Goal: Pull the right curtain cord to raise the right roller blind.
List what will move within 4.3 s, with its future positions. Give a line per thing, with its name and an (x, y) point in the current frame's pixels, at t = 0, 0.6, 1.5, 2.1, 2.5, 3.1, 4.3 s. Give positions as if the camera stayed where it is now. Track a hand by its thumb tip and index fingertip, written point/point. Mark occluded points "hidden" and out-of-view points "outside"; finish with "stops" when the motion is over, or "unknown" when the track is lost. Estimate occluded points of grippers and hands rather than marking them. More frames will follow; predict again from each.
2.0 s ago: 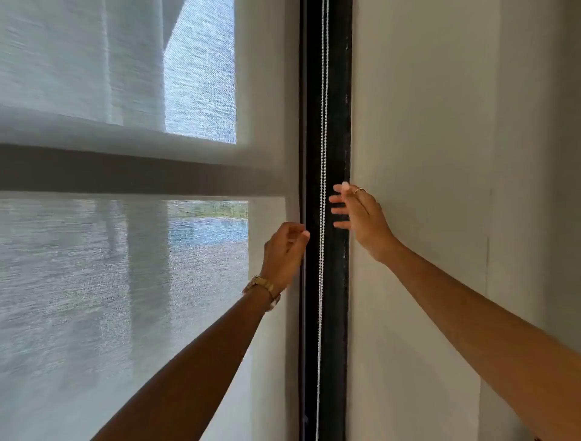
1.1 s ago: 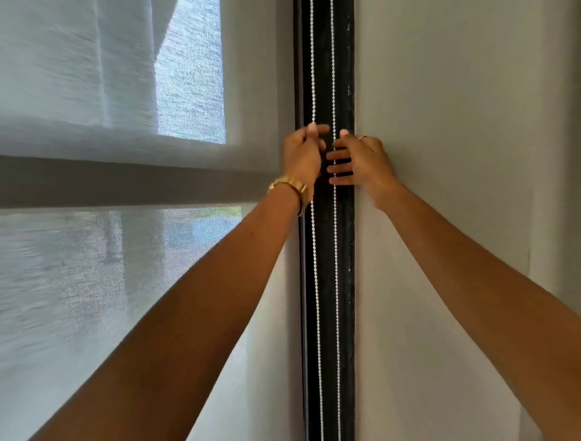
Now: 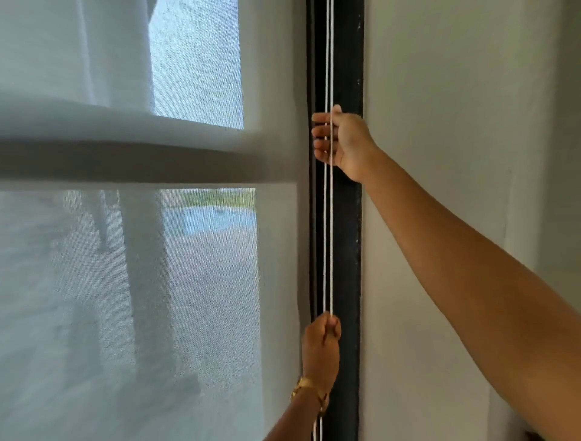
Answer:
white beaded blind cord: (330, 218) (334, 260) (328, 253) (329, 280) (337, 273) (335, 261) (343, 260)
grey mesh roller blind: (154, 218) (163, 262) (161, 253) (142, 272) (143, 249) (137, 237) (137, 193)
left hand: (327, 321)/(339, 338) (313, 244)/(336, 250) (328, 245)/(340, 250) (326, 366)/(337, 373) (317, 209)/(341, 217) (329, 177)/(344, 184) (302, 218)/(331, 225)
right hand: (335, 109)/(311, 121) (336, 207)/(325, 223) (349, 206)/(327, 211) (333, 230)/(324, 242) (335, 304)/(325, 316) (343, 254)/(318, 265) (349, 197)/(340, 208)

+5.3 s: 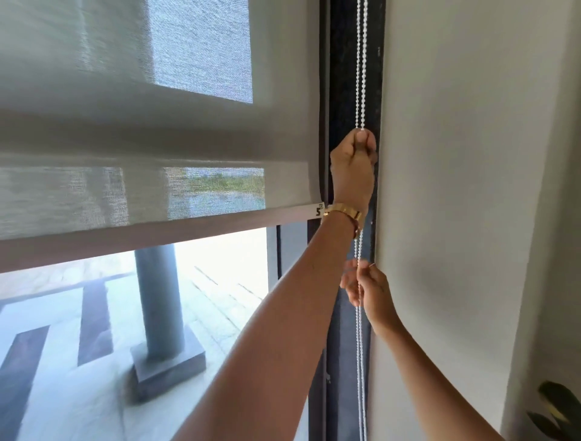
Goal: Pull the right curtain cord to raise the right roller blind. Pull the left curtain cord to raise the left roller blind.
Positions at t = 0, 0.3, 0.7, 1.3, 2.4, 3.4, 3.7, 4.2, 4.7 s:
white beaded blind cord: (360, 235) (362, 210) (348, 213) (350, 214) (374, 218) (374, 218) (374, 218) (374, 218) hidden
grey mesh roller blind: (156, 118) (156, 104) (164, 87) (162, 78) (96, 36) (96, 36) (96, 36) (96, 36) hidden
left hand: (359, 140)/(374, 151) (360, 192)/(369, 200) (343, 248)/(349, 256) (346, 251)/(352, 261) (339, 270)/(332, 249) unknown
right hand: (358, 255)/(344, 271) (394, 154)/(360, 163) (360, 104)/(340, 108) (361, 133)/(346, 134) (366, 241)/(370, 221) unknown

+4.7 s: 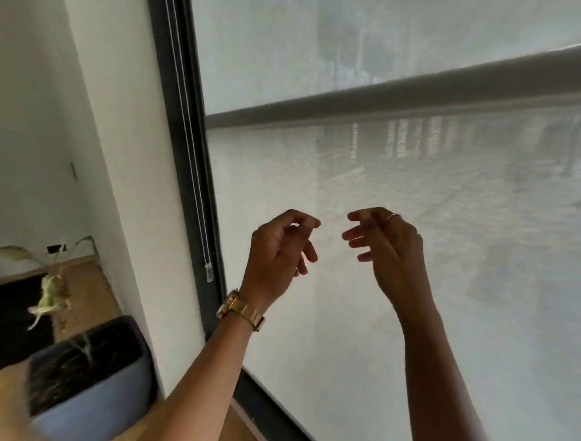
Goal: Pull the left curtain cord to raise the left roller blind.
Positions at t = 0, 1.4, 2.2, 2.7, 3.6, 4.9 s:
white beaded blind cord: (190, 145) (189, 156) (166, 146) (141, 149) (121, 154) (127, 155)
grey mesh roller blind: (409, 191) (409, 191) (409, 191) (194, 149) (192, 157) (200, 159)
left hand: (309, 220)/(319, 226) (202, 179)/(196, 172) (183, 120)/(191, 122) (169, 138)/(171, 144) (155, 103)/(165, 103) (161, 171)/(176, 171)
right hand: (368, 216)/(350, 217) (197, 157)/(197, 156) (173, 87)/(172, 89) (161, 97)/(152, 103) (170, 203)/(173, 213) (175, 170)/(167, 171)

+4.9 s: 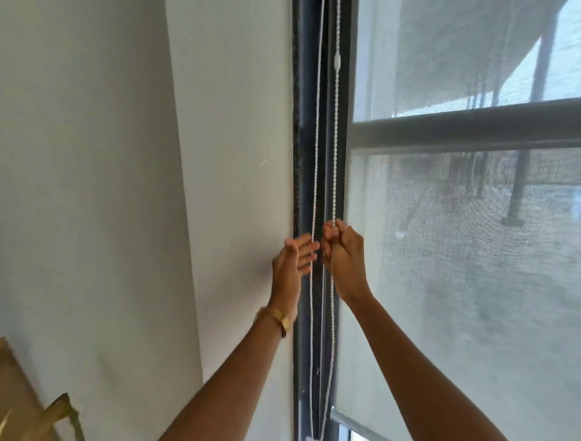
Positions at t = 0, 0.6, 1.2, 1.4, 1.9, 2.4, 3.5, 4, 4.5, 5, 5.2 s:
white beaded blind cord: (334, 218) (322, 232) (318, 221) (321, 219) (332, 197) (324, 204) (324, 212) (313, 205) (303, 193) (308, 186) (308, 183)
grey mesh roller blind: (465, 218) (465, 221) (461, 200) (465, 189) (466, 165) (474, 149) (456, 107) (444, 80) (442, 74) (438, 63) (441, 57)
left hand: (291, 238)/(314, 236) (318, 140)/(338, 148) (318, 265)/(324, 280) (318, 288)/(323, 303) (307, 150)/(323, 152) (324, 98)/(345, 103) (322, 247)/(340, 254) (312, 120)/(329, 122) (299, 141)/(310, 153) (307, 177)/(316, 185) (306, 200)/(315, 207)
right hand: (332, 236)/(325, 243) (320, 300)/(312, 311) (325, 154)/(323, 138) (323, 148)/(309, 143) (332, 205)/(322, 216) (319, 258)/(312, 277) (331, 163)/(322, 168) (310, 238)/(305, 249) (316, 193)/(299, 195) (310, 71)/(296, 70) (311, 108)/(292, 96)

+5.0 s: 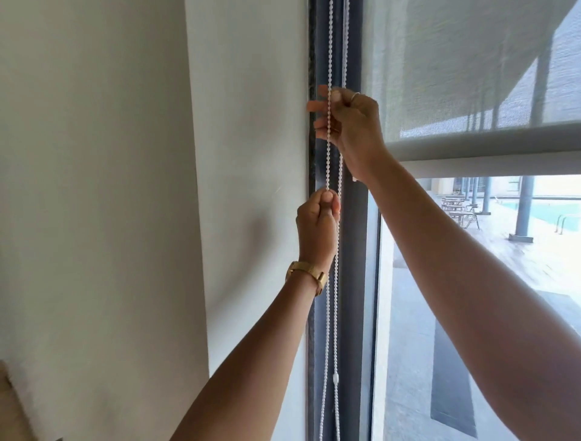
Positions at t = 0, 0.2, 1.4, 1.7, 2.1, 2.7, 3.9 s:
white beaded blind cord: (330, 214) (330, 210) (329, 217) (335, 216) (339, 207) (342, 207) (327, 220)
grey mesh roller blind: (472, 88) (475, 81) (469, 68) (474, 70) (472, 77) (474, 76) (488, 73)
left hand: (328, 204)/(340, 214) (327, 228)/(339, 237) (324, 248)/(335, 261) (335, 229)/(348, 244) (341, 213)/(352, 228) (336, 215)/(345, 227) (325, 219)/(330, 223)
right hand: (333, 97)/(318, 95) (333, 133)/(314, 121) (342, 192)/(331, 182) (340, 215)/(329, 214) (336, 212)/(339, 227) (349, 230)/(339, 222) (338, 230)/(328, 227)

